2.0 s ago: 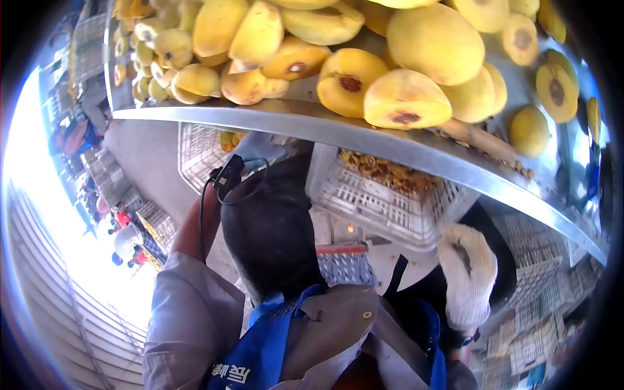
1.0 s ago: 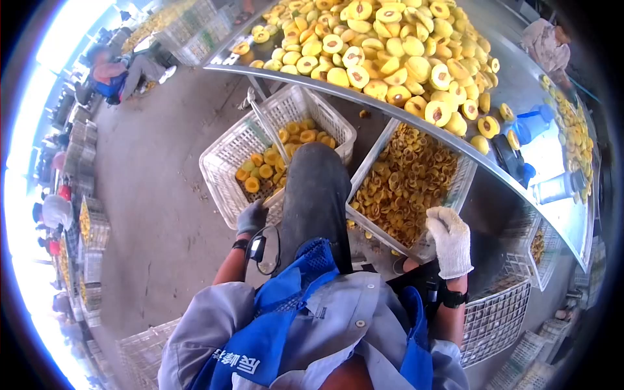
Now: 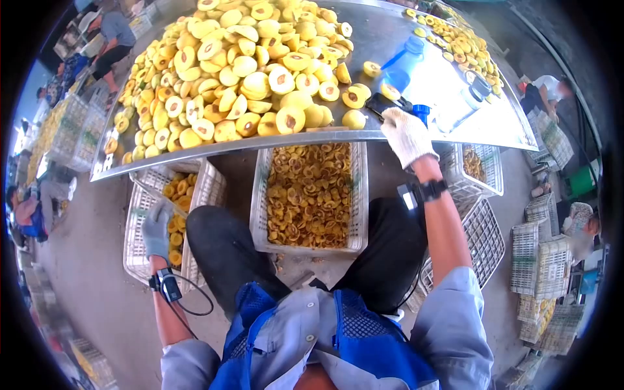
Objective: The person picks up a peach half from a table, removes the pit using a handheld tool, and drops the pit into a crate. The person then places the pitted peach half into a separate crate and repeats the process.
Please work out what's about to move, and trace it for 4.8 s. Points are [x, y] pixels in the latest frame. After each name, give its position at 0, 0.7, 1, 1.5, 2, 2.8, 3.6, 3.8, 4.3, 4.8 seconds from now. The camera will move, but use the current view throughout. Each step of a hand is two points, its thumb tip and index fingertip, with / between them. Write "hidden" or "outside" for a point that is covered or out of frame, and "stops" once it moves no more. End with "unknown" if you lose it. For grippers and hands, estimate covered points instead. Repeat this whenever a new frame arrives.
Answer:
wooden-handled pitting tool: [330, 130] [330, 130] [330, 130] [317, 131] [318, 129] [325, 180] [318, 190] [317, 193] [316, 200] [317, 198]
yellow peach half: [290, 119] [292, 118] [286, 120] [281, 116] [280, 121] [299, 174] [305, 170] [306, 172] stops
left hand: [164, 209]/[165, 201] [300, 124]/[286, 99] [289, 117]/[278, 102] [280, 105]/[281, 104] [278, 113]/[281, 107] [303, 178]/[300, 156] [306, 177]/[297, 152] [304, 179]/[297, 153] [306, 183]/[301, 158] [310, 182]/[303, 157]
right hand: [388, 122]/[387, 117] [431, 102]/[431, 98] [424, 98]/[424, 94] [325, 131]/[334, 125] [316, 130]/[323, 122] [320, 192]/[320, 186] [309, 198]/[318, 192] [308, 201]/[316, 199] [308, 210]/[312, 207] [309, 207]/[316, 203]

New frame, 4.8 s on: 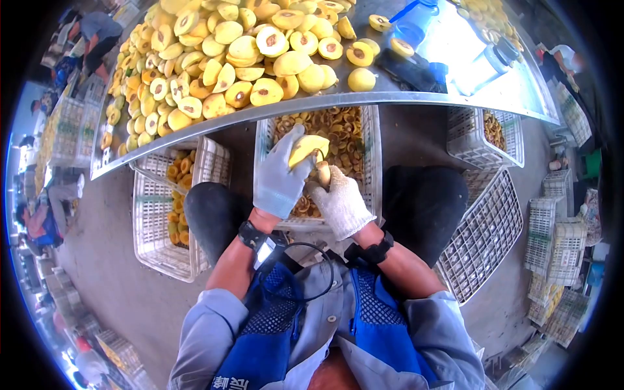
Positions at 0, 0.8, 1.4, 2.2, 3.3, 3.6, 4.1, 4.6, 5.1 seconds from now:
wooden-handled pitting tool: [323, 171] [322, 178] [326, 191] [321, 199] [314, 183] [319, 178] [339, 155] [309, 181] [305, 194]
yellow peach half: [309, 149] [312, 154] [311, 166] [324, 180] hidden hidden hidden hidden hidden
yellow peach half: [225, 77] [225, 77] [225, 77] [225, 77] [225, 77] [227, 75] [310, 157] [289, 169] [301, 173]
left hand: [310, 158]/[300, 129] [308, 163]/[306, 132] [323, 182]/[316, 146] [325, 169]/[332, 161] [212, 107]/[196, 92] [233, 88]/[217, 79] [303, 175]/[298, 140] [267, 136]/[283, 131] [292, 148]/[298, 140]
right hand: [312, 184]/[321, 179] [308, 195]/[308, 192] [308, 208]/[306, 205] [317, 218]/[312, 216] [301, 209]/[301, 207] [304, 201]/[304, 202] [320, 166]/[324, 172] [301, 199]/[308, 184] [296, 207]/[301, 202]

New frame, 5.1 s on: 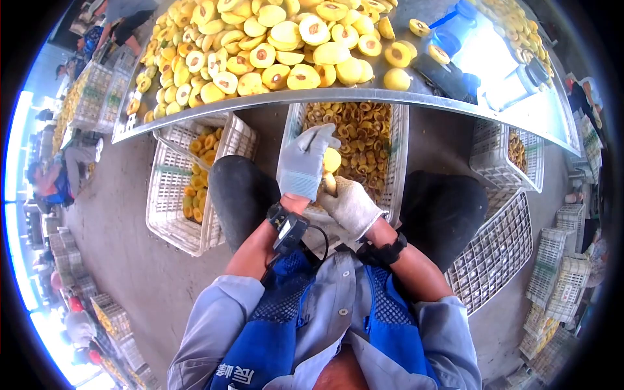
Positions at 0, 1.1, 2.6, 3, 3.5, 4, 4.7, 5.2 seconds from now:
wooden-handled pitting tool: [330, 182] [340, 177] [333, 171] [334, 177] [325, 193] [325, 198] [333, 176] [334, 167]
yellow peach half: [225, 82] [225, 82] [323, 152] [322, 156] [322, 177] [309, 165] hidden hidden
yellow peach half: [251, 84] [251, 84] [251, 84] [251, 84] [251, 84] [251, 84] [251, 78] [290, 120]
left hand: [326, 133]/[332, 126] [194, 124]/[187, 114] [322, 158]/[317, 132] [319, 162]/[321, 138] [331, 150]/[335, 170] [294, 129]/[318, 142] [264, 84]/[246, 69] [287, 131]/[288, 95]
right hand: [319, 193]/[325, 189] [326, 201]/[323, 200] [324, 183]/[330, 180] [322, 196]/[324, 196] [317, 215]/[315, 212] [317, 226]/[313, 223] [317, 201]/[316, 197] [319, 185]/[323, 181]

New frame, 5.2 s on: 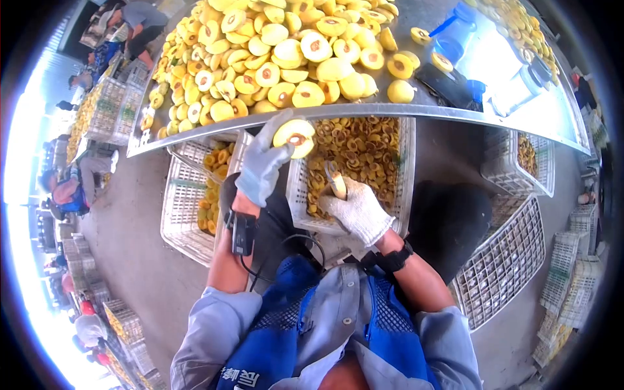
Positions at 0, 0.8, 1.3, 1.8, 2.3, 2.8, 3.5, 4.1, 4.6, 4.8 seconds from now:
wooden-handled pitting tool: [337, 182] [341, 183] [342, 190] [341, 202] [332, 209] [349, 191] [404, 155] [396, 129] [390, 141] [385, 141]
yellow peach half: [293, 138] [324, 162] [326, 172] [327, 177] [333, 195] [208, 180] hidden hidden hidden hidden
left hand: [291, 150]/[291, 114] [324, 172]/[323, 142] [335, 182]/[332, 152] [343, 187]/[336, 158] [337, 174]/[348, 181] [204, 167]/[198, 155] [264, 311]/[265, 310] [275, 277]/[276, 279] [202, 163]/[212, 156] [274, 109]/[272, 99]
right hand: [323, 201]/[328, 196] [331, 194]/[336, 191] [327, 202]/[325, 197] [320, 217]/[318, 208] [325, 236]/[323, 231] [334, 210]/[334, 209] [379, 164]/[376, 162] [369, 135]/[367, 135] [366, 146]/[363, 145] [360, 149]/[358, 147]

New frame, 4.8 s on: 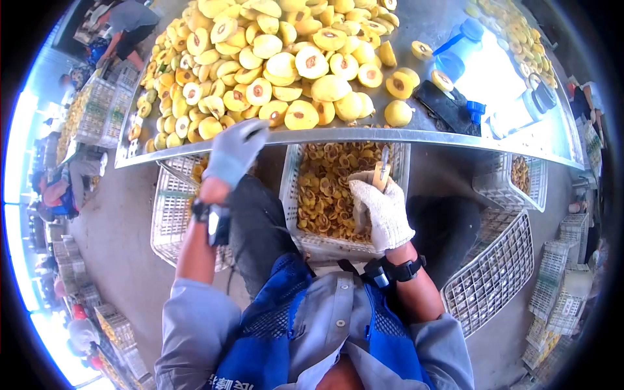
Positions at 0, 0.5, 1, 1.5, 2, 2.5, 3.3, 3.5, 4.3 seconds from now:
wooden-handled pitting tool: [381, 175] [384, 178] [365, 194] [336, 208] [335, 218] [339, 215] [336, 216] [338, 218] [327, 225]
yellow peach half: [301, 115] [304, 117] [286, 115] [315, 182] [313, 187] [315, 186] [320, 188] [321, 189] [308, 196]
left hand: [265, 134]/[263, 121] [301, 120]/[301, 107] [290, 115]/[281, 102] [309, 183]/[311, 161] [315, 196]/[305, 166] [320, 198]/[309, 170] [320, 199]/[316, 174] [321, 201]/[314, 171] [326, 216]/[314, 178]
right hand: [356, 184]/[353, 179] [358, 188]/[357, 186] [343, 205]/[343, 201] [319, 222]/[324, 215] [312, 234]/[312, 230] [315, 231]/[314, 231] [316, 237]/[311, 233] [317, 235]/[312, 231] [309, 241]/[305, 239]

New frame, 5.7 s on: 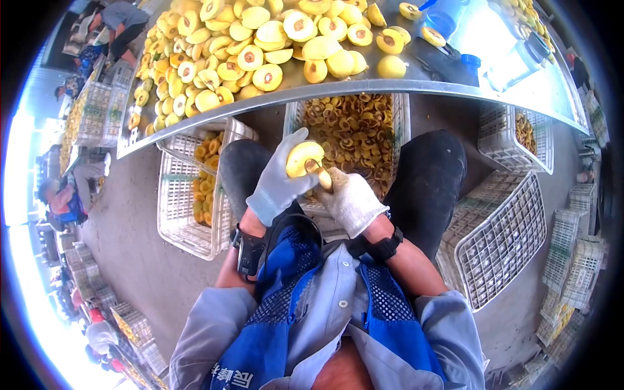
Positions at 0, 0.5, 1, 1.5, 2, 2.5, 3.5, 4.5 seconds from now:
left hand: [314, 178]/[304, 134] [312, 167]/[297, 131] [328, 173]/[304, 131] [325, 172]/[302, 137] [327, 167]/[308, 137] [326, 167]/[311, 139] [325, 166]/[315, 140] [323, 168]/[315, 144]
right hand: [319, 191]/[324, 183] [310, 195]/[307, 195] [307, 205]/[302, 198] [307, 203]/[302, 196] stops

